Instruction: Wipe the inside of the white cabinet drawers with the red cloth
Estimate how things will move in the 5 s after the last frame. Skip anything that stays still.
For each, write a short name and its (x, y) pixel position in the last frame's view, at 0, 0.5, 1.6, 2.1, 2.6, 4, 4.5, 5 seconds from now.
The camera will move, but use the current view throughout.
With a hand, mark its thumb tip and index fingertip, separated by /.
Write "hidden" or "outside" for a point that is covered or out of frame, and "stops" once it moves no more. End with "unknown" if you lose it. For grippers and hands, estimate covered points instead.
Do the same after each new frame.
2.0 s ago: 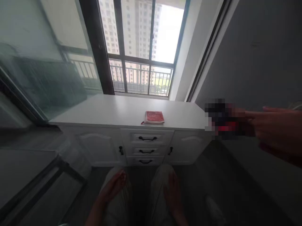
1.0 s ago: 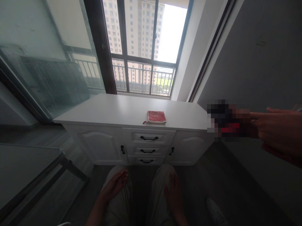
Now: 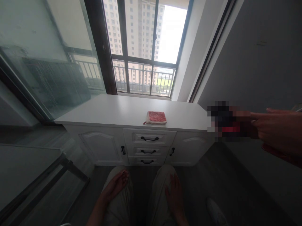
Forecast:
red cloth: (157, 117) (157, 117) (157, 117) (156, 119) (157, 121) hidden (203, 163) (199, 150)
white drawer with black handle: (150, 137) (150, 137) (150, 137) (150, 137) (150, 137) (150, 143) (149, 161) (149, 169)
left hand: (125, 173)/(126, 172) (125, 173)/(126, 172) (125, 172)/(125, 173) (124, 172)/(125, 173) (127, 171)/(127, 174) (155, 148)/(155, 147) (154, 169)/(156, 166) (155, 177)/(157, 174)
right hand: (166, 186)/(168, 173) (166, 185)/(169, 174) (153, 118)/(157, 109) (146, 129)/(150, 115) (155, 129)/(148, 120) unknown

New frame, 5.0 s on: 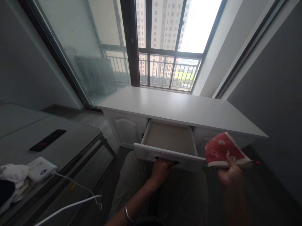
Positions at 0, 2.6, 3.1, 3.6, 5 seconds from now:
red cloth: (226, 151) (150, 144) (162, 132) (172, 124) (161, 147)
left hand: (173, 167)/(176, 165) (140, 160)/(136, 152) stops
right hand: (225, 152)/(228, 147) (151, 149)/(151, 153) unknown

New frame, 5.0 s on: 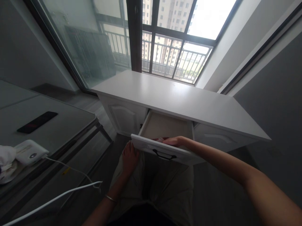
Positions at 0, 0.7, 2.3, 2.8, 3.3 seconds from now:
red cloth: (159, 139) hidden (183, 123) hidden hidden

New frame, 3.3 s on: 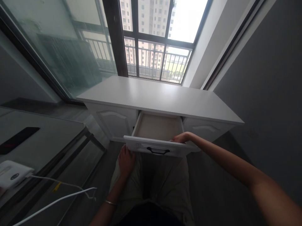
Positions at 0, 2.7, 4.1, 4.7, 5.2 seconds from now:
red cloth: hidden (134, 133) (176, 119) (175, 119) (177, 127)

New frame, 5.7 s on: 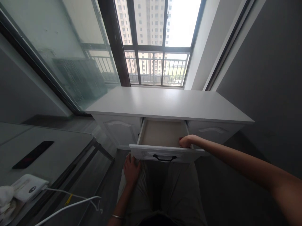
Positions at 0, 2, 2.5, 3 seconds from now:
red cloth: (182, 141) hidden (144, 141) hidden
right hand: (187, 150)/(187, 150) (182, 155)/(183, 154) (144, 146)/(146, 145) unknown

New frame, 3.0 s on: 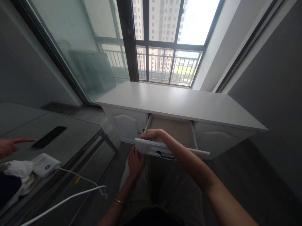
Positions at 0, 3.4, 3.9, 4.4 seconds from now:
red cloth: hidden (178, 122) (178, 128) (200, 131)
left hand: (142, 156)/(138, 149) (140, 155)/(138, 151) (141, 155)/(137, 147) (160, 152)/(152, 143)

